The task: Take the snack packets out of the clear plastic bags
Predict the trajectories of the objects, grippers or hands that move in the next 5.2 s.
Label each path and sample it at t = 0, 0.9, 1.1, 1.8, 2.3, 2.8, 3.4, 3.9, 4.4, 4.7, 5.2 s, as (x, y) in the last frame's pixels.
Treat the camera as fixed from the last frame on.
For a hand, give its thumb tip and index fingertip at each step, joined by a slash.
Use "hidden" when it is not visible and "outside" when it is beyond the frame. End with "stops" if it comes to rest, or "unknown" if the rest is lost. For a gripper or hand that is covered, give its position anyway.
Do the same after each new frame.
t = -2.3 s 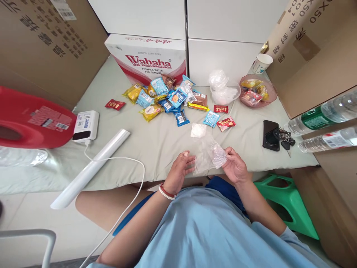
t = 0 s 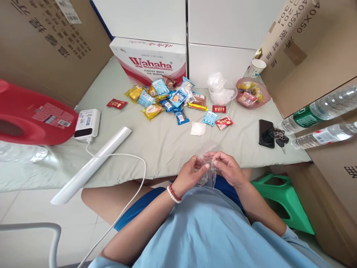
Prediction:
clear plastic bag: (206, 171) (191, 167) (190, 170) (199, 160) (186, 159) (184, 161) (184, 157) (185, 144) (188, 153) (183, 152) (188, 158)
left hand: (207, 164)/(204, 167) (177, 159)/(172, 160) (178, 156)/(173, 158) (176, 157)/(175, 148) (158, 147)/(157, 156) (161, 155)/(162, 155) (160, 149)/(161, 147) (175, 148)/(176, 143) (179, 160)/(182, 149) (176, 163)/(179, 151) (174, 146)/(173, 141)
right hand: (213, 161)/(214, 164) (204, 171)/(203, 151) (202, 156)/(200, 155) (223, 139)/(221, 144) (210, 135)/(210, 139) (198, 134)/(200, 140) (199, 136)/(201, 141) (206, 122)/(204, 124) (196, 118)/(194, 116) (174, 125)/(173, 128) (176, 134)/(174, 135)

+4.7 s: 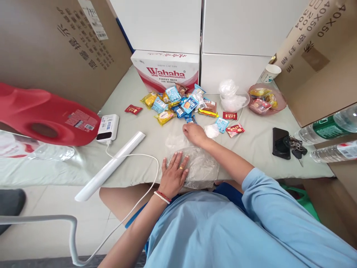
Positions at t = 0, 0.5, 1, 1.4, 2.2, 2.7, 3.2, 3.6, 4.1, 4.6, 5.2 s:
clear plastic bag: (194, 158) (198, 165) (193, 156) (192, 156) (193, 159) (192, 159) (192, 163) (192, 165) (189, 165) (192, 158) (184, 162)
brown snack packet: (209, 106) (209, 106) (209, 106) (210, 104) (194, 152) (194, 152) (194, 152) (194, 152) (192, 154) (200, 137) (186, 151)
light blue snack packet: (222, 125) (222, 125) (222, 125) (222, 125) (228, 124) (232, 123) (195, 150) (197, 146) (188, 151) (199, 135) (183, 148)
left hand: (187, 169)/(189, 157) (185, 153)/(184, 147) (180, 148)/(177, 138) (180, 148)/(178, 138) (178, 147)/(178, 137) (179, 147)/(178, 137) (179, 147)/(178, 138) (179, 147)/(178, 138) (179, 147)/(178, 138) (179, 148)/(178, 138) (169, 152)/(172, 144)
right hand: (185, 131)/(184, 133) (187, 140)/(185, 140) (214, 113)/(211, 111) (216, 109)/(215, 104) (217, 131)/(209, 124) (234, 127)/(231, 124) (196, 147)/(195, 147) (196, 148)/(194, 147) (191, 160)/(184, 145) (194, 143)/(189, 130) (184, 156)/(180, 142)

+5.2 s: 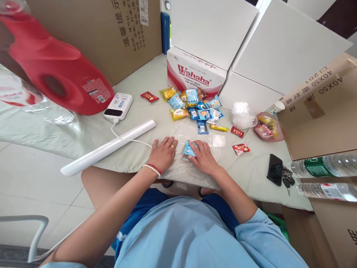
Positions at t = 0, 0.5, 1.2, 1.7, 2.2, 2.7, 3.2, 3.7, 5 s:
clear plastic bag: (190, 162) (191, 160) (197, 148) (201, 145) (196, 149) (189, 147) (186, 148) (188, 150) (191, 146)
left hand: (175, 149)/(179, 142) (169, 182)/(175, 158) (176, 137)/(172, 140) (191, 155)/(195, 151) (193, 154)/(196, 150) (187, 143)/(181, 129) (178, 139)/(175, 138) (187, 145)/(182, 144) (184, 148)/(187, 144)
right hand: (189, 157)/(189, 142) (206, 192)/(204, 161) (216, 152)/(216, 153) (198, 135)/(199, 126) (199, 143)/(196, 143) (195, 150)/(187, 144) (197, 155)/(186, 152) (196, 157)/(187, 157) (196, 143)/(193, 145)

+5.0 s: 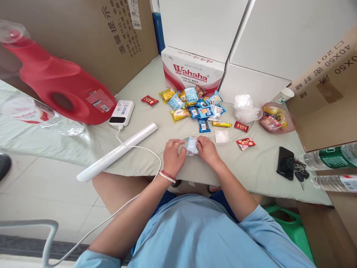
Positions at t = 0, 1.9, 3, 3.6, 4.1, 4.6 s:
clear plastic bag: (192, 147) hidden (284, 123) stops
clear plastic bag: (222, 136) (222, 136) (222, 136) (222, 167) (218, 171) (219, 170)
left hand: (186, 148)/(189, 144) (186, 161)/(189, 156) (185, 162)/(188, 157) (221, 174)/(218, 169) (220, 169)/(214, 171) (213, 170)/(209, 173)

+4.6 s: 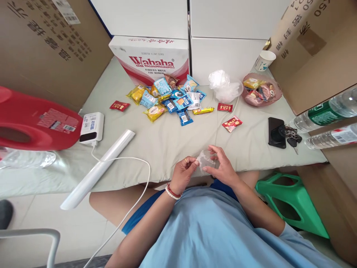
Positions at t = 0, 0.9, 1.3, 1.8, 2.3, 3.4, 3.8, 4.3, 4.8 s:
clear plastic bag: (205, 160) (209, 162) (201, 159) (197, 159) (198, 159) (191, 161) (187, 166) (187, 174) (188, 151)
left hand: (199, 161)/(198, 164) (202, 160)/(203, 165) (187, 153)/(186, 161) (184, 154)/(184, 161) (186, 157)/(186, 164) (164, 155)/(158, 155) (186, 156)/(191, 165) (192, 159)/(194, 172) (150, 150)/(164, 154)
right hand: (204, 165)/(207, 151) (216, 151)/(217, 150) (227, 146)/(228, 146) (205, 156)/(205, 159) (203, 155)/(204, 158) (220, 159)/(219, 158) (198, 185)/(190, 185) (194, 172)/(193, 164) unknown

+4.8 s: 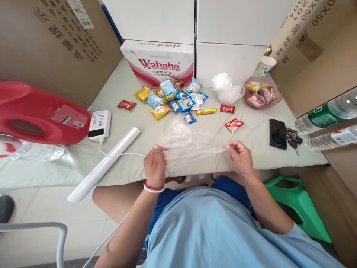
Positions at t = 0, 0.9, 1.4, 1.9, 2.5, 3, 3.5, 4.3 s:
clear plastic bag: (192, 147) (186, 154) (194, 154) stops
yellow snack packet: (161, 112) (161, 112) (161, 112) (161, 112) (157, 110) (188, 141) (186, 133) (173, 146)
left hand: (156, 145)/(169, 150) (154, 164)/(155, 163) (179, 147)/(178, 140) (175, 147)/(172, 136) stops

